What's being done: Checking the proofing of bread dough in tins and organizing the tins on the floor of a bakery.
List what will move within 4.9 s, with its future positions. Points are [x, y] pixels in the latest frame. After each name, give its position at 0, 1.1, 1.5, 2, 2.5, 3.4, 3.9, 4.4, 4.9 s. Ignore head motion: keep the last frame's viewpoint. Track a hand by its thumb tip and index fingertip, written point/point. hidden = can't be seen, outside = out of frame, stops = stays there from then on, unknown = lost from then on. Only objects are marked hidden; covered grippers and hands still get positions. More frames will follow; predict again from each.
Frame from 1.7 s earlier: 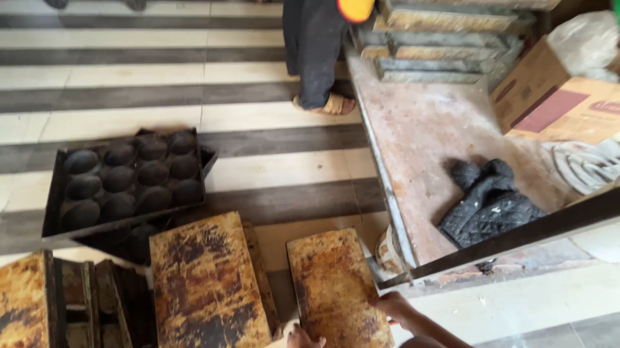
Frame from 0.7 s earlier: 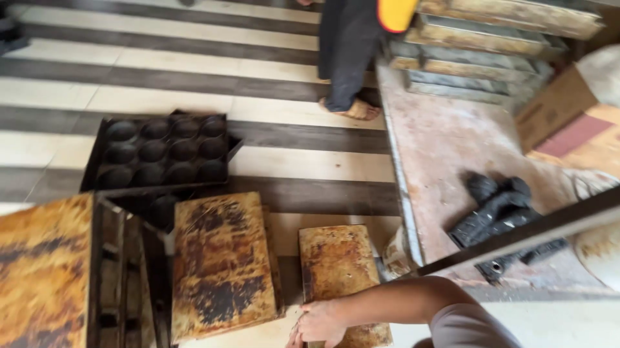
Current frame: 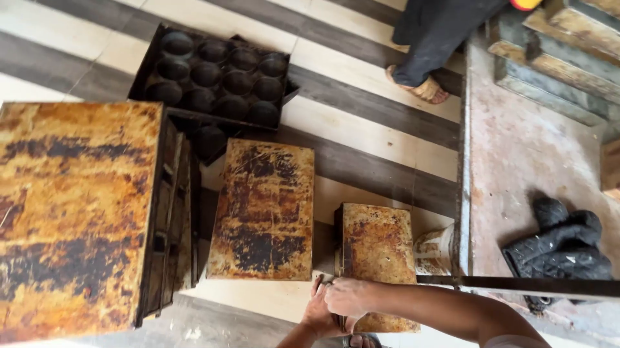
rusty metal tin lid: [379, 261] [411, 253] [441, 269] [430, 276] [304, 337] outside [272, 343] [279, 347] outside
left hand: [356, 331]/[351, 294] [356, 335]/[339, 289] [357, 339]/[344, 292] [354, 304]/[358, 287] outside/[264, 343] outside outside outside outside
right hand: [356, 338]/[350, 305] [426, 319]/[428, 313] [475, 297]/[468, 295] [505, 280]/[480, 257] [418, 213]/[403, 226] [385, 218]/[378, 237] [374, 220]/[366, 238] [396, 227]/[386, 236] [400, 231]/[394, 231]

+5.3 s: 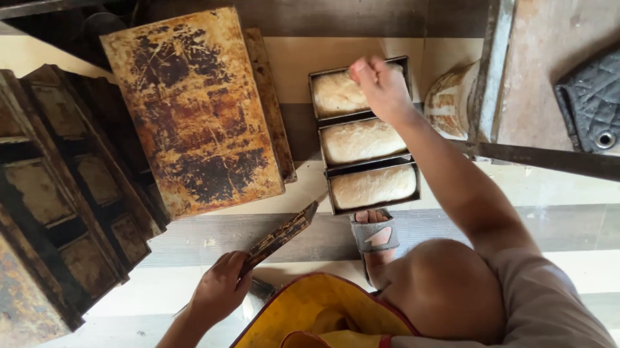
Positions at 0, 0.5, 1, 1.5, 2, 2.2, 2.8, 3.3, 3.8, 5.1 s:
left hand: [249, 274]/[245, 261] [251, 273]/[248, 260] [249, 271]/[246, 257] [249, 279]/[245, 263] [253, 282]/[247, 261] [252, 281]/[248, 264] [254, 281]/[249, 270] stops
right hand: [360, 60]/[353, 69] [392, 56]/[395, 74] [342, 137]/[352, 152] [375, 123]/[377, 142] [388, 113]/[386, 134] [369, 125]/[378, 142] [362, 138]/[366, 137] [404, 126]/[408, 120] [408, 145]/[412, 142] [384, 139]/[384, 140]

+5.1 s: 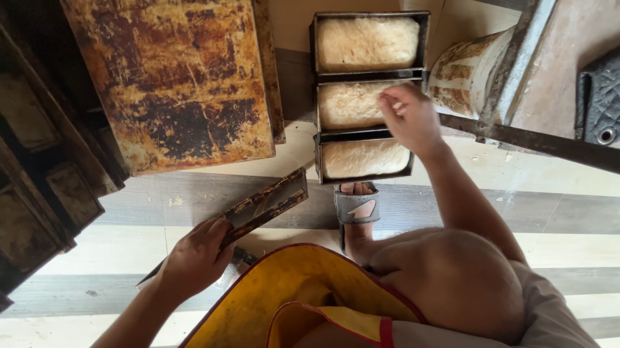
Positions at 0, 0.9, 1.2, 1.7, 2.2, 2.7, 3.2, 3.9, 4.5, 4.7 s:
rusty metal tin lid: [244, 215] [247, 219] [249, 218] [243, 216] [244, 213] [243, 213] [244, 213] [244, 215] [283, 213] [335, 149]
left hand: [230, 245]/[226, 229] [232, 246]/[227, 230] [231, 245]/[227, 229] [230, 243]/[225, 228] [231, 243]/[225, 227] [228, 242]/[221, 229] [228, 242]/[222, 229] [227, 237]/[221, 226] [206, 264]/[200, 248] [289, 180]/[272, 179]
right hand: [382, 98]/[382, 99] [338, 170]/[342, 167] [374, 162]/[368, 160] [337, 184]/[341, 174] [400, 158]/[402, 151] [397, 167]/[402, 165] [398, 153]/[392, 157] [399, 158]/[396, 156] [447, 136]/[443, 129] [451, 125]/[432, 118]

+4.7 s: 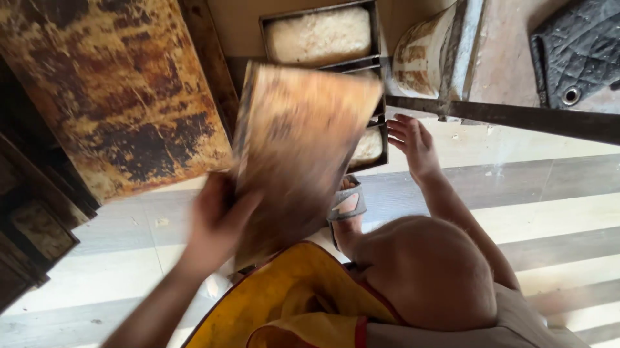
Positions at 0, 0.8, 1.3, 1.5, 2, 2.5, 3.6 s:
rusty metal tin lid: [295, 159] [329, 93] [319, 72] [320, 74] [315, 69] [336, 59] [2, 16]
three-loaf tin with dough: [331, 66] hidden hidden hidden hidden [334, 66] [32, 31]
left hand: [254, 196]/[238, 197] [288, 102]/[264, 86] [276, 48]/[263, 52] [266, 18]/[250, 31] [271, 30]/[257, 45] [293, 72]/[272, 70] outside
right hand: [415, 120]/[398, 116] [375, 121]/[385, 102] [311, 45]/[320, 3] outside outside [376, 76]/[382, 75] [120, 4]/[144, 10]

